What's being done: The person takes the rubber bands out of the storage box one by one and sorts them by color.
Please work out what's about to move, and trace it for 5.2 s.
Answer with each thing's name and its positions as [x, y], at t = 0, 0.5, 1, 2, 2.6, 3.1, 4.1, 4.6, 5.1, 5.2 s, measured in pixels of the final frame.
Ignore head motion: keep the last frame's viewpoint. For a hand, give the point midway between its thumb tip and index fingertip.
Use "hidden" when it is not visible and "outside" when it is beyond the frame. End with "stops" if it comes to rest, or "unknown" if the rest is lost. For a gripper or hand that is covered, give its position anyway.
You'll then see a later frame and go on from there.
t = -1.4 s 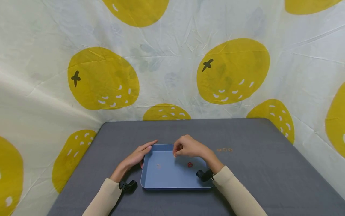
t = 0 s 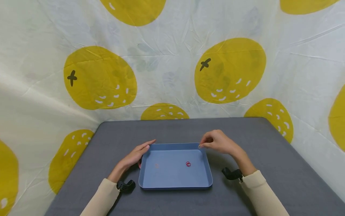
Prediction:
yellow rubber band: [199, 148] [208, 145] [220, 141] [233, 148] stops
right hand: [204, 148] [213, 146] [226, 141] [238, 148] [238, 148] [239, 149] [234, 141] [230, 137] [225, 136] [225, 136]

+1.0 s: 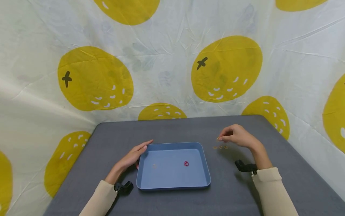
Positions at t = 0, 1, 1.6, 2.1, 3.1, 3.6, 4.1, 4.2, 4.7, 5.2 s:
yellow rubber band: [217, 141] [230, 148] stops
right hand: [223, 141] [236, 147] [236, 147] [237, 148] [232, 140] [227, 136] [223, 135] [222, 135] [218, 135] [212, 137]

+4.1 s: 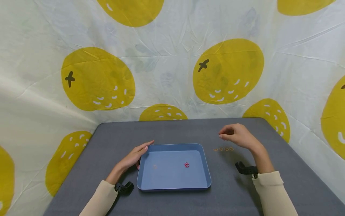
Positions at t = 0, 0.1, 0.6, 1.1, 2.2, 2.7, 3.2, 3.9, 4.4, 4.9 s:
yellow rubber band: [155, 167] [155, 167] [155, 167] [155, 167] [155, 167] [155, 167] [155, 167] [155, 167] [156, 166] [161, 163]
right hand: [223, 137] [223, 136] [219, 136] [213, 138] [184, 145] [165, 153] [157, 163] [157, 169] [158, 167] [164, 162]

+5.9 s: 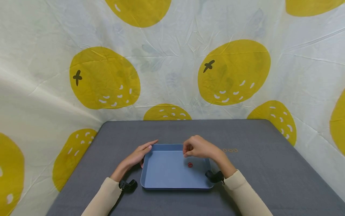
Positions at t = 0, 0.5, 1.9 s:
yellow rubber band: [185, 157] [194, 155] [237, 147]
right hand: [188, 157] [198, 155] [241, 146]

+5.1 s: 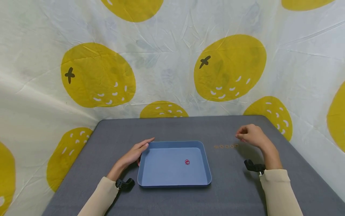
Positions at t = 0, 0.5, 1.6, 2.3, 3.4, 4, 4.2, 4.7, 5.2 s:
right hand: [241, 137] [234, 135] [229, 136] [228, 137] [223, 139] stops

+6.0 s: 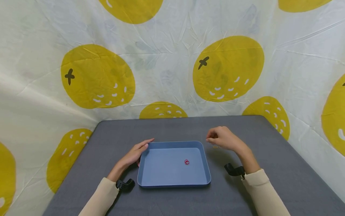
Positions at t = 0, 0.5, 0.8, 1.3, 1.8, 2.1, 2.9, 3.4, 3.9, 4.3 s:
red rubber band: [187, 161] [187, 161] [187, 161] [187, 161] [187, 161] [187, 161] [186, 161] [187, 157] [186, 156] [186, 150]
right hand: [210, 142] [197, 148] [191, 151] [187, 152] [185, 152] [186, 156] [191, 160] [190, 156] [189, 154] [189, 149]

